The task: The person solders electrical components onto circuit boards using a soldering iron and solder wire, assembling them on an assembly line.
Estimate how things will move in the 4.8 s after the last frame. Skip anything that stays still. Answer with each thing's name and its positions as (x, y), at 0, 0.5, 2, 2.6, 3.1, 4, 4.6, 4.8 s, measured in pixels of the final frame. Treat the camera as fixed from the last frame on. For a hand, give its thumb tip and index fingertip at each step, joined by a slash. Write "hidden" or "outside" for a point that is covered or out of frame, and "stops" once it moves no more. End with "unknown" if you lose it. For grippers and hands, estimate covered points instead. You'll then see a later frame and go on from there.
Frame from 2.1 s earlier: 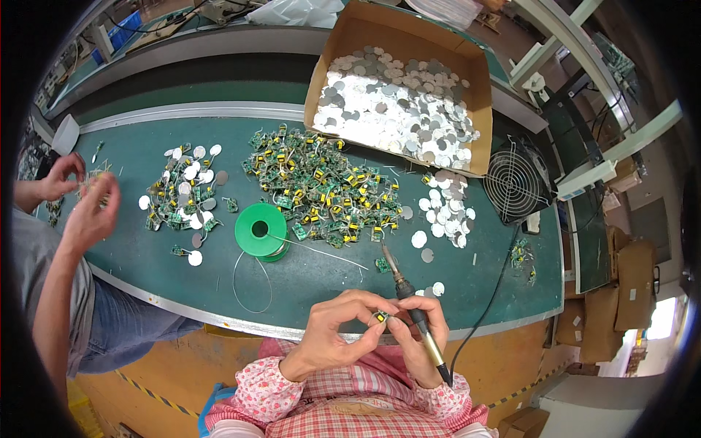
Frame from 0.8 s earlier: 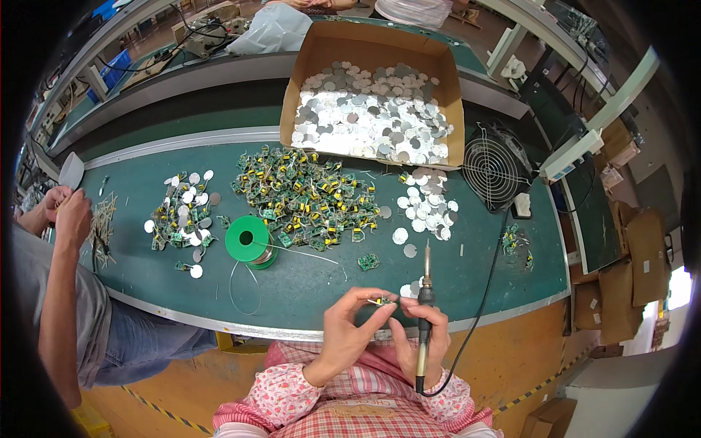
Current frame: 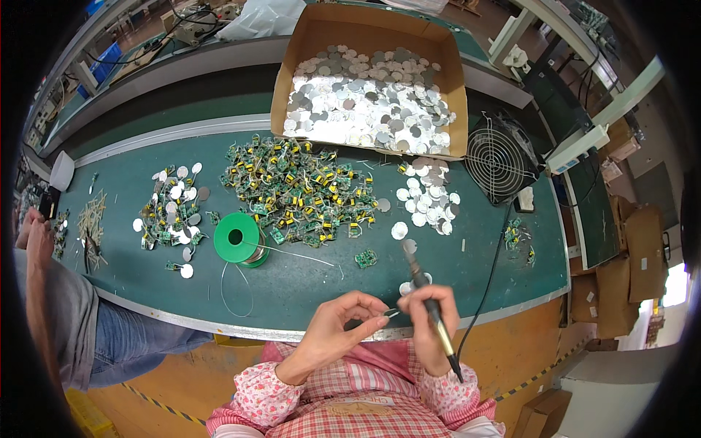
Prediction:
soldering iron: (426, 293) (418, 240) (430, 298) (405, 285) (427, 288) (429, 294) (433, 306) (407, 324)
small green circuit board: (382, 318) (363, 318) (366, 322) (350, 311) (375, 315) (377, 313) (350, 297) (341, 294)
white LED disc: hidden hidden hidden hidden (391, 298) (391, 299) (366, 275) (357, 269)
left hand: (381, 320)/(379, 308) (364, 309)/(362, 305) (371, 306)/(375, 304) (350, 295)/(351, 293) (377, 307)/(373, 298) (378, 304)/(379, 293) (351, 278)/(355, 273) (343, 271)/(346, 268)
right hand: (411, 295)/(417, 291) (400, 257)/(407, 245) (406, 311)/(406, 307) (391, 296)/(393, 287) (402, 299)/(416, 293) (400, 303)/(413, 301) (422, 316)/(427, 300) (415, 334)/(420, 316)

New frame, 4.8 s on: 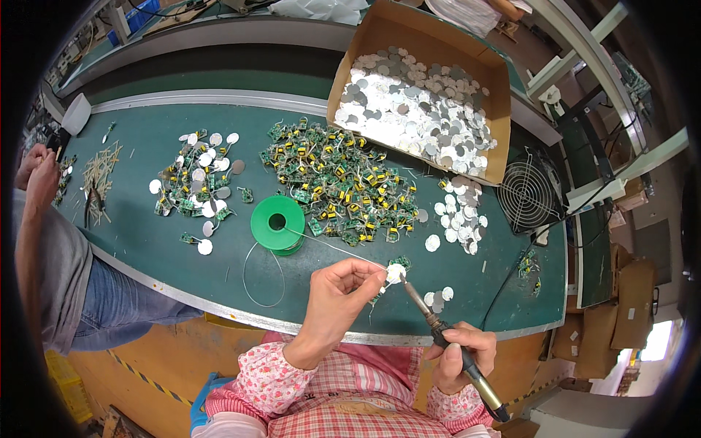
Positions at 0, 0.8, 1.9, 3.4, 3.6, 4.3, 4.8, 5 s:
soldering iron: (442, 333) (426, 337) (445, 293) (450, 332) (441, 333) (438, 331) (446, 334) (450, 326)
small green circuit board: (376, 296) (372, 297) (390, 313) (360, 277) (355, 277) (352, 279) (356, 288) (355, 292)
white LED disc: (395, 274) (396, 278) (414, 303) (393, 259) (390, 259) (387, 260) (387, 267) (386, 271)
left hand: (382, 274)/(384, 271) (380, 280)/(382, 273) (403, 313)/(401, 310) (386, 275)/(387, 269) (383, 272)/(385, 267) (380, 275)/(381, 271) (381, 282)/(383, 277) (379, 287)/(381, 282)
right hand: (450, 343)/(454, 327) (427, 342)/(436, 329) (423, 306)/(439, 295) (456, 337)/(459, 324) (443, 340)/(448, 328) (442, 337)/(447, 324) (450, 339)/(451, 327) (453, 329)/(456, 316)

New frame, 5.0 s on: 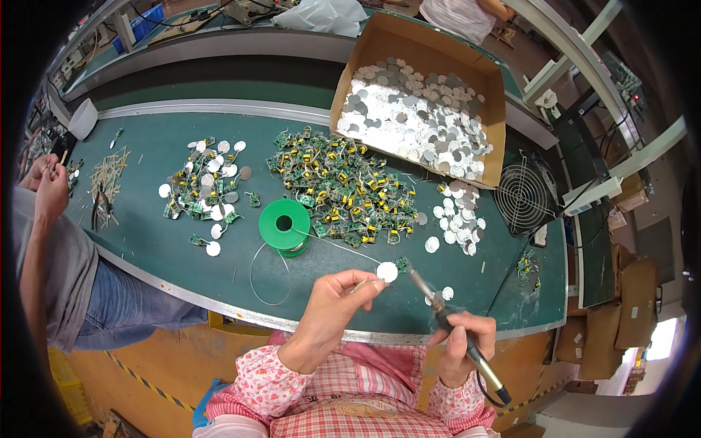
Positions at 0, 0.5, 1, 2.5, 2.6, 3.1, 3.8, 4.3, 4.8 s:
soldering iron: (449, 322) (468, 230) (452, 253) (430, 294) (431, 293) (439, 292) (431, 299) (436, 309) (451, 307)
small green circuit board: (357, 288) (185, 217) stops
white LED disc: (387, 272) (281, 257) (184, 237) stops
small green circuit board: (400, 265) (400, 265) (400, 265) (390, 302) (391, 301) (400, 311) (403, 308) (409, 306) (409, 321)
small green circuit board: (406, 264) (406, 264) (406, 264) (397, 299) (398, 298) (405, 296) (402, 290) stops
bunch of white discs: (462, 226) (462, 223) (457, 251) (446, 275) stops
left hand: (380, 286)/(382, 282) (176, 213)/(161, 197) (386, 295)/(393, 282) (385, 312)/(387, 291) (385, 313)/(387, 293) (389, 316)/(395, 301) (385, 301)/(390, 298) (388, 303)/(391, 300) (393, 315)/(397, 309)
right hand: (452, 325)/(454, 312) (464, 239)/(461, 228) (448, 268)/(441, 254) (397, 309)/(416, 293) (397, 308)/(416, 292) (405, 305)/(426, 290) (400, 309)/(417, 304) (406, 314)/(419, 308) (409, 317)/(433, 308)

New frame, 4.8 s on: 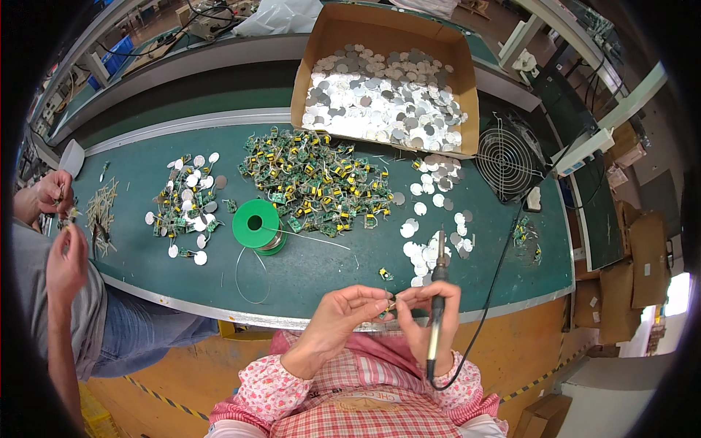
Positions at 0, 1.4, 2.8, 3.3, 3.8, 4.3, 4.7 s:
soldering iron: (439, 287) (456, 269) (430, 277) (436, 274) (438, 281) (441, 280) (448, 284)
small green circuit board: (390, 306) (378, 306) (366, 300) (369, 301) (369, 303) (369, 300) (346, 277)
white LED disc: hidden (426, 272) (394, 290) (400, 290) (400, 294) (403, 289) (379, 265)
left hand: (381, 301)/(385, 295) (396, 300)/(393, 296) (382, 295)/(380, 292) (382, 298)/(380, 293) (386, 298)/(384, 290) (389, 291)/(394, 285) (369, 269)/(372, 264)
right hand: (396, 301)/(419, 290) (430, 270)/(437, 265) (401, 292)/(414, 276) (407, 292)/(414, 278) (405, 297)/(417, 285) (407, 295)/(421, 283) (451, 297)/(447, 271)

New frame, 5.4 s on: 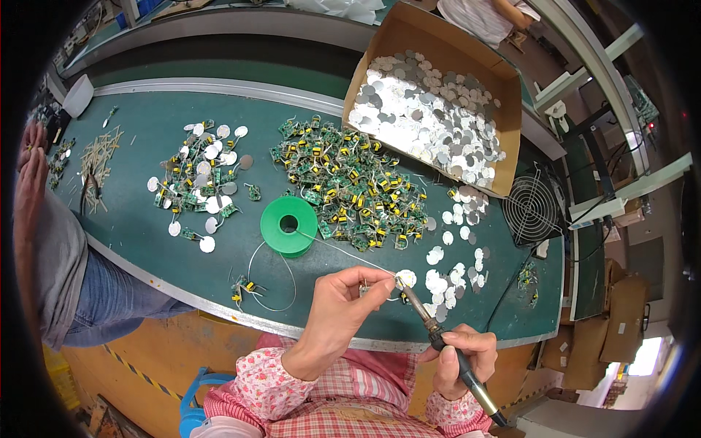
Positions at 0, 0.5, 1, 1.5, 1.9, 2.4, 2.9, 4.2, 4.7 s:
soldering iron: (439, 341) (436, 340) (455, 339) (451, 308) (459, 304) (453, 307) (441, 304) (442, 339) (434, 337)
small green circuit board: (365, 289) (366, 289) (362, 292) (407, 313) (412, 332) (395, 323) (378, 320) (358, 283) (359, 283)
white LED disc: (405, 279) (406, 278) (400, 282) (424, 291) (422, 303) (419, 315) (413, 314) (393, 264) (393, 264)
left hand: (391, 282)/(393, 276) (392, 282)/(394, 276) (387, 283)/(390, 281) (408, 295)/(412, 291) (417, 317)/(420, 318) (410, 329)/(409, 326) (397, 319)/(397, 317) (386, 277)/(386, 275) (387, 279)/(388, 276)
right hand: (442, 347)/(451, 333) (438, 345)/(448, 333) (461, 339)/(461, 328) (421, 311)/(435, 314) (432, 312)/(450, 312) (423, 314)/(442, 304) (417, 312)/(429, 304) (441, 345)/(453, 328) (433, 348)/(443, 329)

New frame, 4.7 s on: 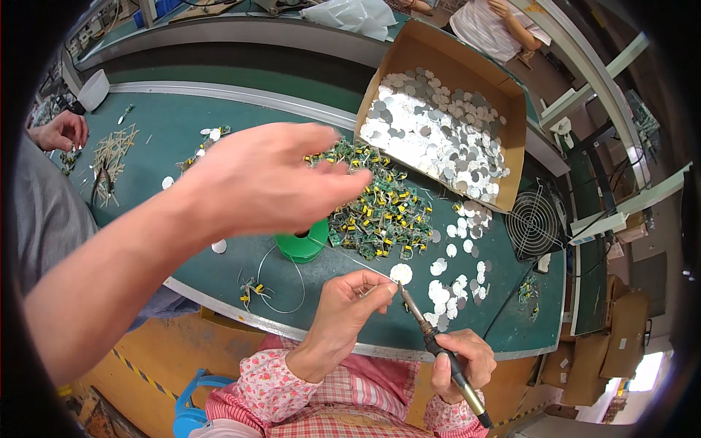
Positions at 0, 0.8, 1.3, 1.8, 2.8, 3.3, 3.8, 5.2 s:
soldering iron: (437, 345) (445, 349) (435, 342) (471, 338) (446, 315) (465, 317) (461, 316) (458, 332)
small green circuit board: (367, 290) (359, 288) (362, 290) (369, 291) hidden hidden (395, 274) (399, 278)
small green circuit board: (406, 307) (406, 307) (406, 307) (406, 307) (415, 323) (434, 317) (429, 318) (423, 336)
white LED disc: (401, 274) (393, 268) (396, 272) (396, 270) (373, 215) hidden hidden hidden
left hand: (394, 287)/(395, 285) (386, 281)/(387, 280) (388, 283)/(389, 283) (391, 283)/(386, 271) (408, 323)/(411, 314) (378, 259)/(388, 242) (382, 290)/(388, 280) (419, 342)/(426, 323)
right hand: (436, 355)/(446, 337) (447, 355)/(452, 337) (433, 346)/(442, 330) (476, 346)/(479, 325) (421, 328)/(436, 316) (435, 324)/(454, 319) (433, 324)/(450, 318) (428, 338)/(448, 332)

